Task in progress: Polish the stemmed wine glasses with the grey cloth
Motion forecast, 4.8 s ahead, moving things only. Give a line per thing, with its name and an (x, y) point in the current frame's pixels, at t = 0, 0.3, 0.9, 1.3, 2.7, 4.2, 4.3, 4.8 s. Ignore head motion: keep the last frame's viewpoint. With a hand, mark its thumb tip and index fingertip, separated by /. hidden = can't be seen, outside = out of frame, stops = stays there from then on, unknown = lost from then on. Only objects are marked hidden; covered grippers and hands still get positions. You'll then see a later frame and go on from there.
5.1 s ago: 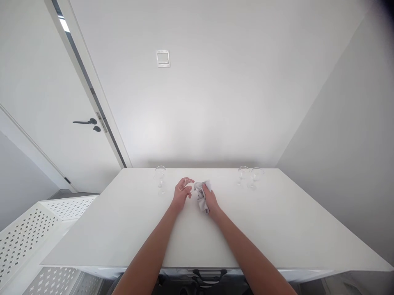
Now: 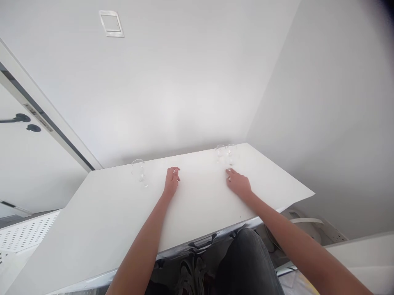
grey cloth: hidden hidden hidden hidden (185, 176) (174, 180) stops
clear stemmed wine glass: (139, 174) (139, 174) (139, 174) (139, 174) (162, 179) (170, 181) stops
left hand: (177, 169)/(180, 172) (179, 170)/(182, 176) (174, 181)/(173, 194) (135, 186)/(137, 184) (166, 183)/(159, 175) (172, 184)/(170, 175) (174, 186)/(172, 176) (176, 187)/(173, 177)
right hand: (229, 178)/(225, 171) (234, 174)/(230, 168) (233, 174)/(231, 169) (229, 175)/(229, 174) (187, 176)/(185, 172) (178, 188)/(175, 171) (179, 186)/(177, 170) (182, 176)/(177, 169)

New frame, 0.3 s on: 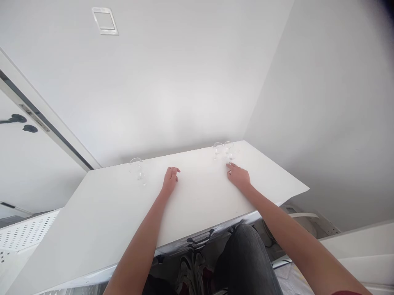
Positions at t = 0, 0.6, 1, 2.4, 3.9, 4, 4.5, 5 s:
grey cloth: hidden hidden hidden (183, 174) (172, 178) stops
clear stemmed wine glass: (137, 172) (137, 172) (137, 172) (159, 177) (167, 179) stops
left hand: (176, 168)/(180, 174) (172, 179)/(171, 192) (133, 184)/(135, 182) (164, 181)/(157, 173) (169, 182)/(167, 173) stops
right hand: (231, 171)/(227, 165) (230, 171)/(228, 167) (226, 172)/(226, 171) (184, 174)/(183, 170) (175, 185)/(173, 169) (176, 184)/(174, 168) (179, 174)/(174, 167) (177, 174)/(171, 171)

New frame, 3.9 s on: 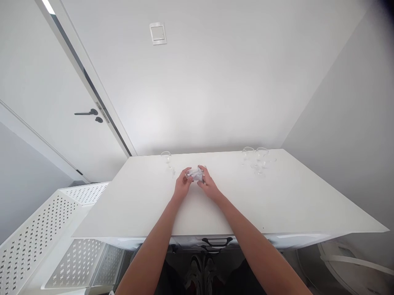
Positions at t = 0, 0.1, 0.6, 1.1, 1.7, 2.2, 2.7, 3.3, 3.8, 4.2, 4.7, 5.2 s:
grey cloth: (196, 175) (198, 176) (198, 177) (196, 176) (197, 176) (198, 175) (199, 177) (201, 175) (207, 170) (214, 167) (202, 172) (199, 171)
clear stemmed wine glass: (191, 175) (193, 176) (193, 177) (192, 177) (192, 176) (193, 176) (194, 177) (195, 176) (198, 179) (189, 169) (200, 175) (198, 174)
left hand: (193, 177)/(192, 169) (195, 179)/(194, 170) (197, 181)/(195, 171) (195, 179)/(193, 172) (193, 177)/(191, 171) (194, 178)/(193, 171) (194, 179)/(193, 172) (196, 180)/(196, 172) (191, 176)/(199, 182) (193, 178)/(193, 180) (199, 181)/(197, 189) (198, 179)/(196, 187)
right hand: (198, 182)/(198, 166) (200, 181)/(200, 165) (204, 172)/(199, 164) (201, 172)/(195, 167) (203, 172)/(196, 169) (200, 175)/(196, 170) (204, 170)/(197, 172) (202, 174)/(201, 171) (207, 171)/(208, 169) (221, 164)/(220, 164) (211, 165)/(200, 173) (207, 167)/(195, 168)

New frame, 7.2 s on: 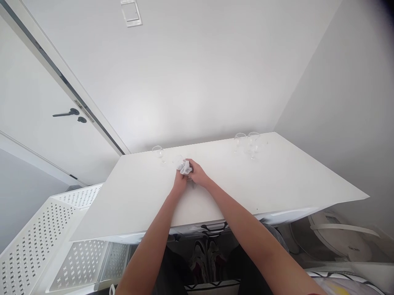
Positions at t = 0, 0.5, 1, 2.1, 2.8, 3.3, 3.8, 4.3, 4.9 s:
grey cloth: (185, 168) (188, 178) (183, 176) (186, 181) (190, 179) (190, 178) (183, 172) (190, 174) (196, 174)
clear stemmed wine glass: (181, 167) (179, 168) (175, 168) (176, 167) (176, 167) (176, 169) (174, 168) (170, 166) (178, 167)
left hand: (191, 172)/(190, 168) (178, 164)/(180, 161) (175, 163)/(177, 162) (177, 164)/(178, 161) (175, 164)/(178, 161) (175, 165)/(176, 161) (175, 165)/(174, 160) (167, 165)/(165, 162) (175, 165)/(176, 164)
right hand: (184, 172)/(184, 162) (183, 172)/(185, 170) (181, 176)/(185, 174) (180, 179)/(183, 177) (184, 174)/(186, 173) (183, 175)/(187, 174) (183, 176)/(186, 174) (193, 158)/(193, 159) (191, 162)/(193, 166)

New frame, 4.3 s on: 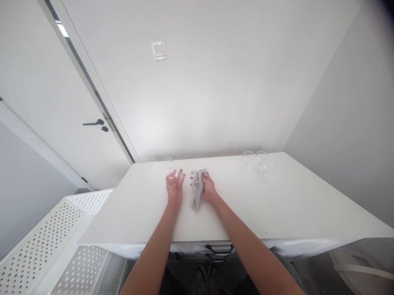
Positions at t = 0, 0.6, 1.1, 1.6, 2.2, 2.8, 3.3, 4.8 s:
grey cloth: (198, 188) (203, 188) (203, 189) (202, 189) (200, 178) (195, 183) (193, 185) hidden
left hand: (176, 176)/(175, 173) (184, 177)/(184, 176) (184, 177)/(184, 176) (176, 175)/(175, 172) (182, 176)/(179, 172) (186, 180)/(181, 172) (182, 176)/(182, 174) (169, 177)/(171, 178)
right hand: (201, 172)/(201, 173) (199, 175)/(201, 180) (199, 175)/(201, 181) (199, 175)/(197, 178) (210, 169)/(201, 167) (197, 174)/(197, 180) (197, 176)/(198, 182) unknown

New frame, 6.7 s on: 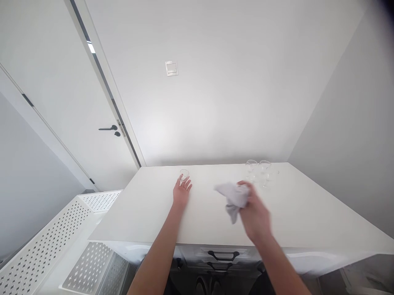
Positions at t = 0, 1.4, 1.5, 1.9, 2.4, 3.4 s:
grey cloth: hidden (202, 198) (200, 200) (198, 205) (201, 198) (205, 197)
clear stemmed wine glass: (185, 175) (194, 197) (194, 198) (194, 201) (196, 196) (200, 195)
left hand: (179, 179)/(182, 175) (192, 191)/(196, 187) (193, 192)/(199, 189) (193, 191)/(198, 192) (194, 191)/(197, 189) (199, 194)/(199, 188)

